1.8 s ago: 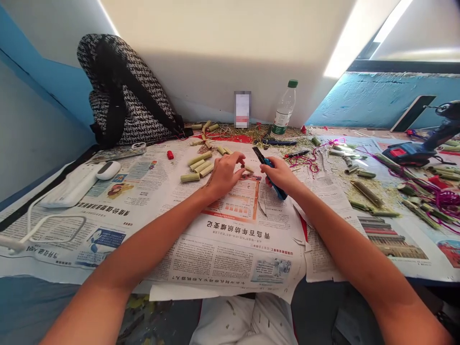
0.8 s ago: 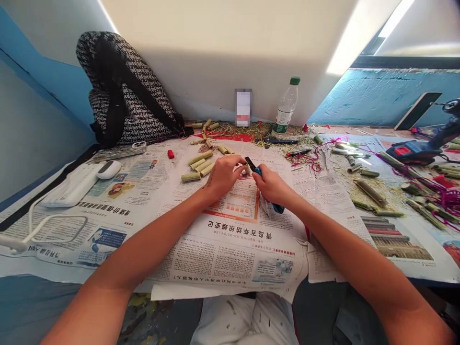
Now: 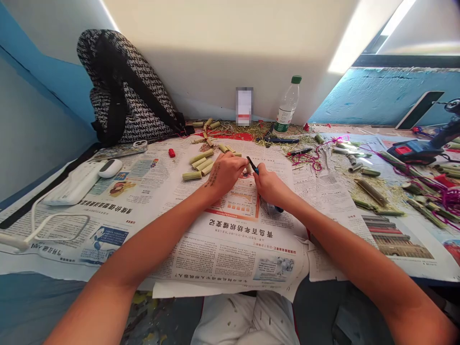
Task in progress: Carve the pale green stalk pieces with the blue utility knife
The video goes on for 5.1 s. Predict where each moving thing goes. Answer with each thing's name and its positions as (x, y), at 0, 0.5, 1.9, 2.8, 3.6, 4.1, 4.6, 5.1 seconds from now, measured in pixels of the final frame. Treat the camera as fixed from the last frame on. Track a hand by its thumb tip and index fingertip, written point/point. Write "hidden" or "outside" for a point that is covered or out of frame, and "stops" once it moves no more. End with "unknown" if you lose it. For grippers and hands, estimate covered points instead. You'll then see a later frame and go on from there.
left hand: (247, 165)/(249, 170) (248, 165)/(248, 170) (245, 165)/(245, 167) (245, 164)/(246, 163) (243, 166)/(244, 164) (239, 165)/(243, 159) (241, 167)/(244, 162) (239, 165)/(241, 165)
right hand: (254, 174)/(255, 176) (254, 176)/(257, 180) (256, 179)/(258, 183) (257, 177)/(260, 179) (261, 186)/(258, 186) (260, 174)/(262, 178) (251, 178)/(255, 188) (249, 179)/(252, 185)

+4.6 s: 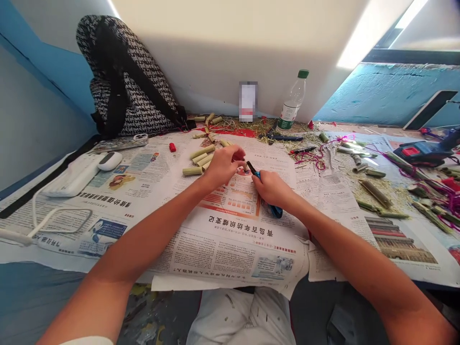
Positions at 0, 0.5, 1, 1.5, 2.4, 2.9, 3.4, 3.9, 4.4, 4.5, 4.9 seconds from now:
left hand: (242, 163)/(245, 159) (240, 162)/(242, 162) (237, 160)/(241, 161) (245, 160)/(245, 160) (244, 162)/(244, 162) (243, 160)/(243, 162) (245, 161)/(244, 163) (244, 161)/(241, 164) (243, 162)/(238, 164) stops

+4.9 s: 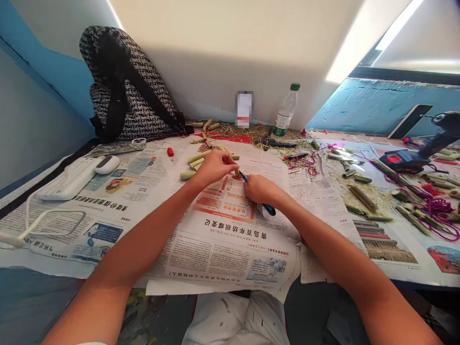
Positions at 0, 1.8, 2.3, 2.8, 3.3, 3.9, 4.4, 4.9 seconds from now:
blue utility knife: (254, 189) (304, 154) (280, 161) (261, 185) (259, 187) (260, 187) (256, 187) (260, 186)
pale green stalk piece: (236, 172) (250, 179) (250, 175) (246, 172) stops
left hand: (239, 167)/(233, 169) (249, 175)/(250, 168) (249, 171)/(249, 168) (242, 169)/(240, 166) stops
right hand: (246, 183)/(247, 189) (309, 129)/(300, 139) (271, 154)/(274, 161) (254, 178)/(257, 184) (252, 182)/(254, 186) (254, 182)/(255, 186) (255, 186)/(253, 186) (255, 186)/(255, 188)

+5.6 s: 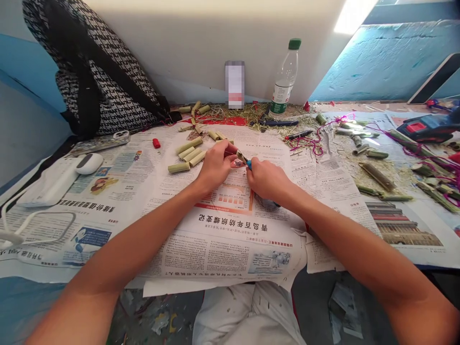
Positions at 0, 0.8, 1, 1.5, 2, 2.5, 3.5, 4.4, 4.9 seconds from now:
blue utility knife: (255, 172) (262, 172) (262, 171) (260, 171) (257, 175) (259, 176) (264, 165) (259, 161) (263, 156)
left hand: (234, 157)/(236, 155) (231, 157)/(236, 154) (231, 156)/(237, 153) (234, 154)/(238, 152) (237, 156)/(237, 155) (238, 155)/(236, 157) (229, 156)/(233, 145) (230, 151)/(228, 143) (241, 148)/(234, 145)
right hand: (249, 169)/(252, 171) (253, 167)/(258, 172) (253, 166)/(257, 171) (252, 165)/(257, 169) (249, 169)/(252, 173) (253, 174)/(254, 178) (254, 157)/(258, 162) (246, 157)/(249, 163) (245, 153)/(249, 154)

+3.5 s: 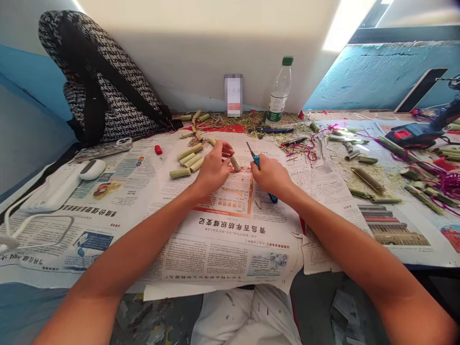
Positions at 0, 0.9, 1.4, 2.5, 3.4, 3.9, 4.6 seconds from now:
blue utility knife: (261, 170) (256, 167) (260, 162) (259, 171) (252, 174) (252, 176) (250, 178)
left hand: (228, 162)/(231, 151) (229, 157)/(227, 149) (240, 154)/(232, 152) (230, 165)/(235, 158) (233, 163)/(234, 161) (236, 163)/(235, 163) (232, 162)/(231, 162)
right hand: (252, 163)/(256, 167) (244, 163)/(247, 169) (244, 159)/(247, 160) (252, 169)/(254, 171) (247, 175)/(249, 177) (252, 180)/(249, 178) (247, 176)/(247, 177)

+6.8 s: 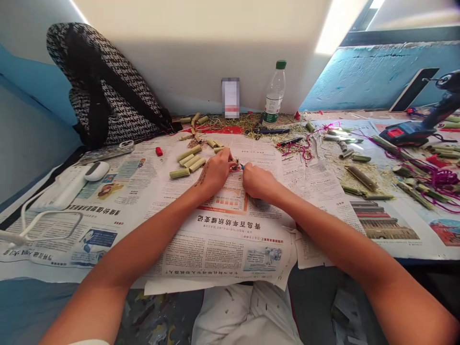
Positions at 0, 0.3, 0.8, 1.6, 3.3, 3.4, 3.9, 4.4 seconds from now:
blue utility knife: (249, 174) (249, 174) (253, 175) (242, 178) (247, 178) (253, 176) (297, 127) (289, 139)
pale green stalk piece: (234, 164) (234, 163) (231, 161) (231, 163) (231, 164) (230, 158) (224, 144) (231, 171)
left hand: (230, 163)/(231, 161) (232, 162)/(232, 161) (222, 161)/(226, 160) (226, 164)/(226, 162) (228, 163)/(225, 161) (227, 160)/(225, 157) (227, 149)/(220, 143) (233, 163)/(227, 162)
right hand: (249, 178)/(247, 176) (248, 180)/(246, 177) (246, 172)/(248, 176) (245, 179)/(241, 175) (246, 177)/(245, 177) (245, 170)/(248, 175) (291, 113)/(294, 119) (287, 116)/(284, 123)

